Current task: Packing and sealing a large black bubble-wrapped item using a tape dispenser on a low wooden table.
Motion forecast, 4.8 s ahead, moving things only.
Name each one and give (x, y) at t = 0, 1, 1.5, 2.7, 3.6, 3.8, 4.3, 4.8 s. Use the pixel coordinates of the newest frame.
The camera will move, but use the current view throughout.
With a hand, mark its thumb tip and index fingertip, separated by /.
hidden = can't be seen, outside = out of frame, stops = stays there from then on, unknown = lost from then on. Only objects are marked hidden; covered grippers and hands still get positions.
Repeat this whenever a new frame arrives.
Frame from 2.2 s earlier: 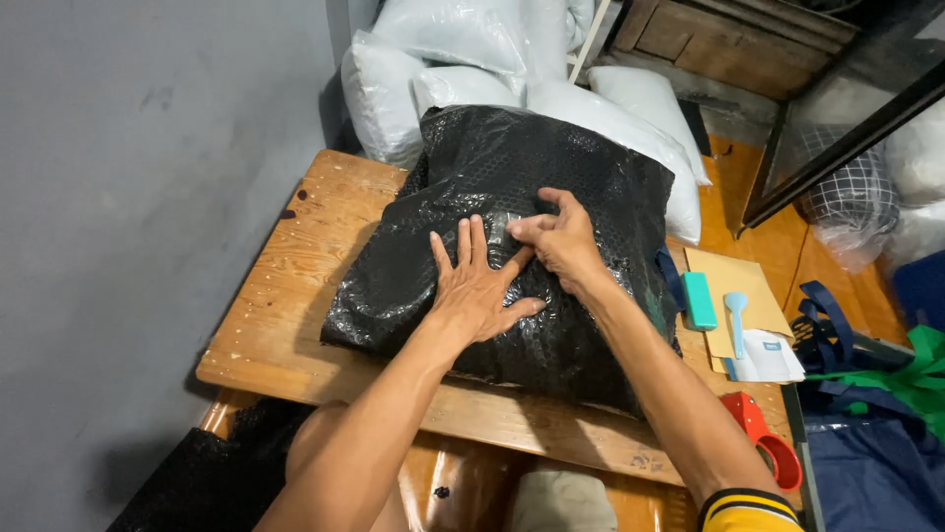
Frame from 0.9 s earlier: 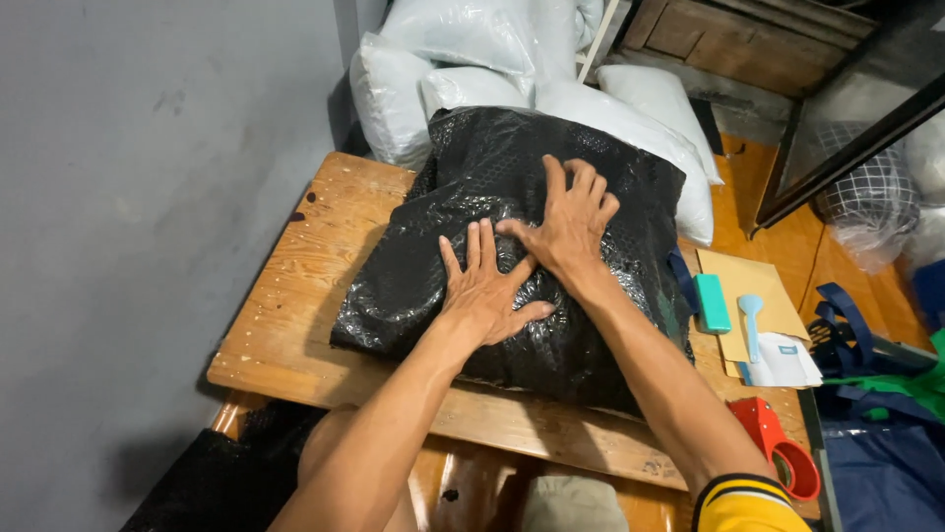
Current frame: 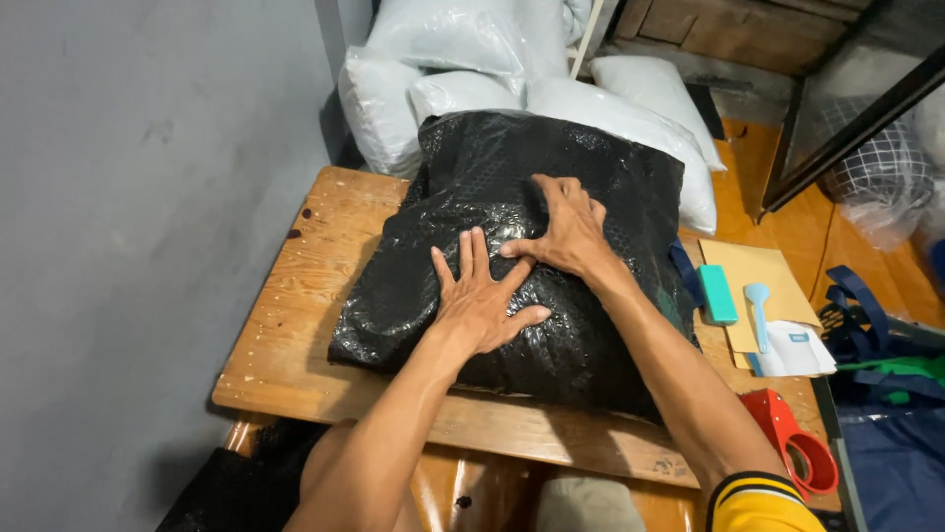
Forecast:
red tape dispenser: (789, 442) (789, 442) (789, 442) (789, 442) (792, 448) (791, 459) outside (666, 530)
left hand: (543, 309)/(527, 257) (543, 309)/(526, 261) (547, 310)/(530, 256) (613, 340)/(618, 293) (643, 338)/(635, 294) (652, 338)/(645, 279) (702, 436)/(702, 421) (682, 471)/(658, 416)
right hand: (501, 253)/(535, 178) (488, 245)/(532, 180) (518, 236)/(541, 185) (616, 324)/(621, 300) (768, 461)/(789, 466) (761, 473)/(790, 489) outside outside

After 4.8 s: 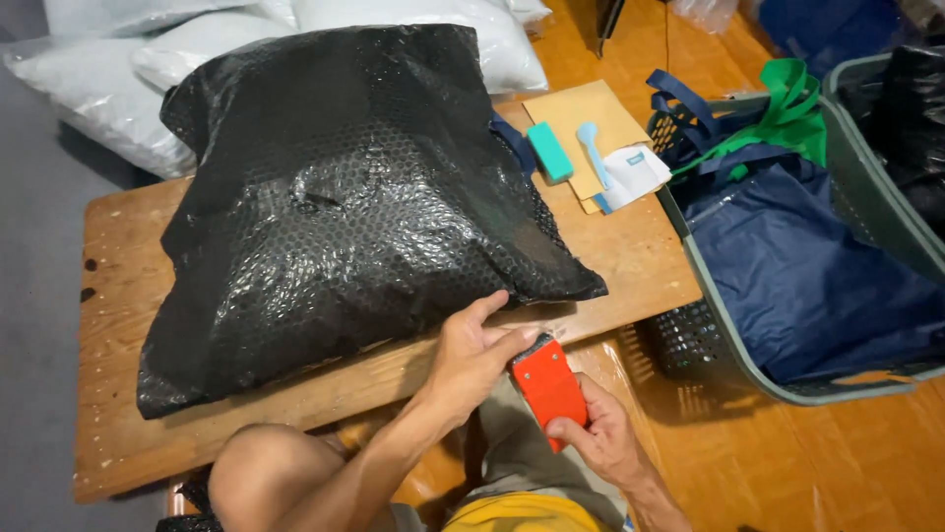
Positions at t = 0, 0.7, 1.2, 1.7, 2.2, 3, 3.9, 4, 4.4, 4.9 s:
red tape dispenser: (548, 389) (530, 389) (527, 391) (534, 384) (539, 384) (534, 362) (665, 279) (669, 258) (652, 252) (672, 277)
piece of clear tape: hidden hidden hidden hidden hidden (513, 312) (547, 290) (540, 289) (532, 286) (545, 284)
left hand: (525, 340)/(504, 296) (501, 323)/(484, 289) (496, 319)/(479, 285) (505, 318)/(487, 282) (507, 314)/(488, 275) (505, 323)/(518, 307) (528, 344)/(516, 260) (450, 301)/(506, 249) (422, 293)/(501, 252) (451, 308)/(513, 247)
right hand: (553, 427)/(545, 394) (520, 439)/(525, 400) (518, 442)/(515, 402) (522, 432)/(521, 396) (524, 433)/(525, 389) (526, 404)/(539, 353) (632, 296)/(679, 291) (640, 275)/(676, 281) (632, 266)/(675, 252) (559, 284)/(553, 268)

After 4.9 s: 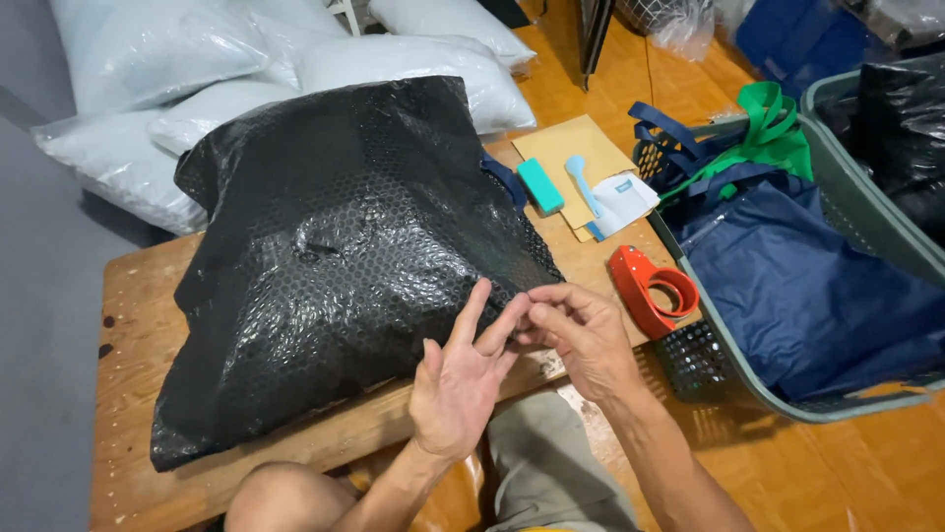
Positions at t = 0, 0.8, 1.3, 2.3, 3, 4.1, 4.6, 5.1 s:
piece of clear tape: (523, 315) (504, 303) (526, 298) (403, 224) (400, 228) stops
left hand: (428, 345)/(490, 282) (457, 367)/(468, 277) (437, 297)/(435, 253) (454, 298)/(419, 256) (460, 300)/(428, 255) stops
right hand: (540, 313)/(533, 298) (524, 311)/(528, 297) (544, 308)/(562, 274) (415, 231)/(426, 171) (403, 243)/(427, 178) (399, 205)/(432, 166) (394, 248)/(428, 182) (415, 208)/(433, 172)

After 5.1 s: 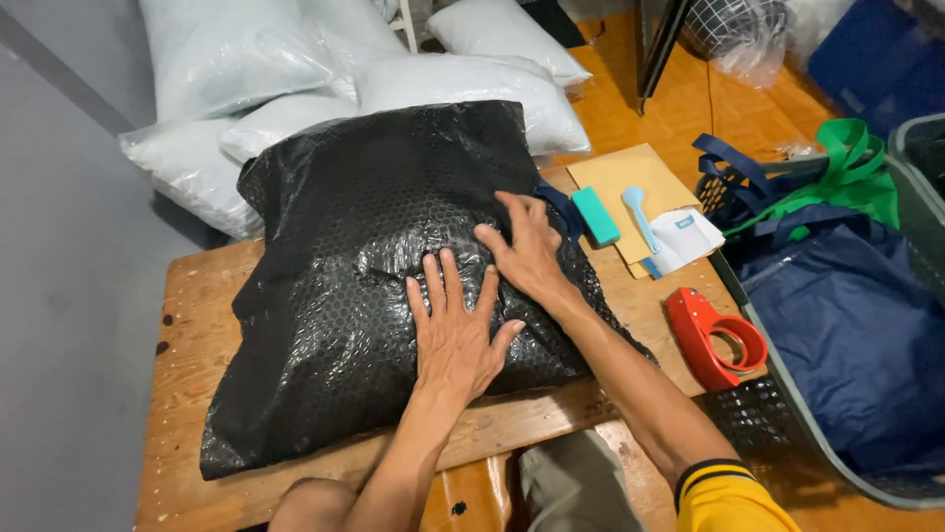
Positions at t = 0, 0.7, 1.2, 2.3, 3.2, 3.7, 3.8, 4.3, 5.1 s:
black bubble-wrapped package: (402, 278) (402, 278) (402, 278) (423, 286) (425, 259) (413, 265) (413, 268) (410, 266) (407, 279)
left hand: (521, 321)/(491, 271) (502, 332)/(482, 270) (418, 329)/(375, 279) (317, 322)/(308, 335) (274, 459)/(229, 412) (267, 438)/(250, 433) (263, 443)/(248, 444) (258, 432)/(203, 439) (325, 391)/(320, 379)
right hand: (477, 228)/(496, 192) (444, 289)/(454, 254) (444, 310)/(455, 256) (549, 222)/(566, 226) (386, 334)/(379, 299) (298, 414)/(285, 394) (293, 406)/(280, 393) (310, 422)/(290, 404) (380, 386)/(373, 370)

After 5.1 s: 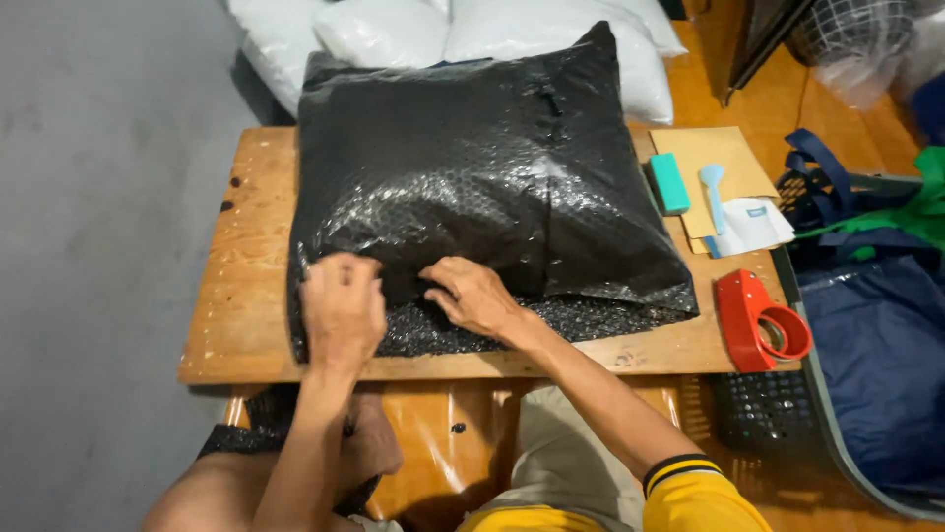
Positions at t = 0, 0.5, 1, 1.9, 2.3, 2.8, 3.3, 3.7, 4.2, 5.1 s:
black bubble-wrapped package: (475, 199) (495, 206) (494, 203) (485, 204) (489, 215) stops
red tape dispenser: (760, 321) (760, 321) (760, 321) (760, 321) (774, 327) (639, 427) (594, 425) (604, 420) (585, 425) (580, 433)
left hand: (377, 284)/(375, 271) (463, 303)/(474, 288) (529, 295)/(525, 277) (578, 293)/(575, 273) (594, 303)/(583, 290) (560, 308)/(595, 332) (555, 320)/(575, 324) (544, 320)/(558, 332) (563, 354)/(552, 333) (560, 364)/(548, 336)
right hand: (427, 294)/(423, 278) (549, 273)/(559, 258) (557, 274)/(563, 270) (624, 331)/(624, 335) (732, 348)/(764, 350) (642, 461)/(639, 434) (598, 457)/(596, 438) (609, 452)/(604, 423) (586, 457)/(586, 439) (570, 485)/(580, 458)

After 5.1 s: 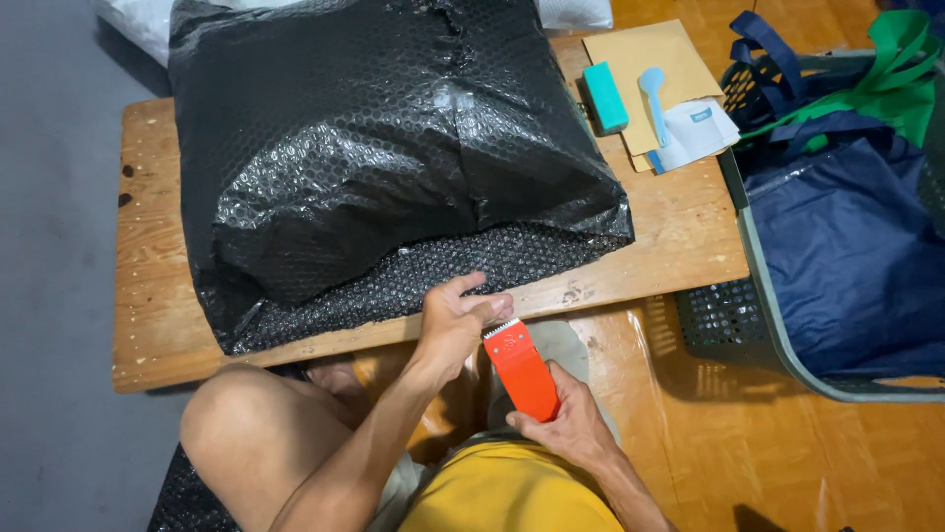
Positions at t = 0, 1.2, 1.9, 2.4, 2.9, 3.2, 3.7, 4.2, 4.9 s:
red tape dispenser: (521, 369) (526, 371) (527, 364) (526, 364) (539, 358) (558, 370) (584, 337) (678, 213) (688, 224)
left hand: (493, 305)/(482, 277) (495, 303)/(481, 269) (498, 304)/(478, 265) (497, 302)/(478, 262) (521, 321)/(524, 279) (548, 337)/(562, 304) (590, 384)/(612, 366) (498, 284)/(517, 251) (495, 292)/(482, 238)
right hand: (517, 421)/(524, 394) (521, 417)/(532, 397) (514, 405)/(528, 397) (512, 406)/(524, 394) (521, 390)/(535, 380) (533, 398)/(541, 384) (586, 372)/(577, 354) (646, 238)/(679, 222) (551, 290)/(545, 276)

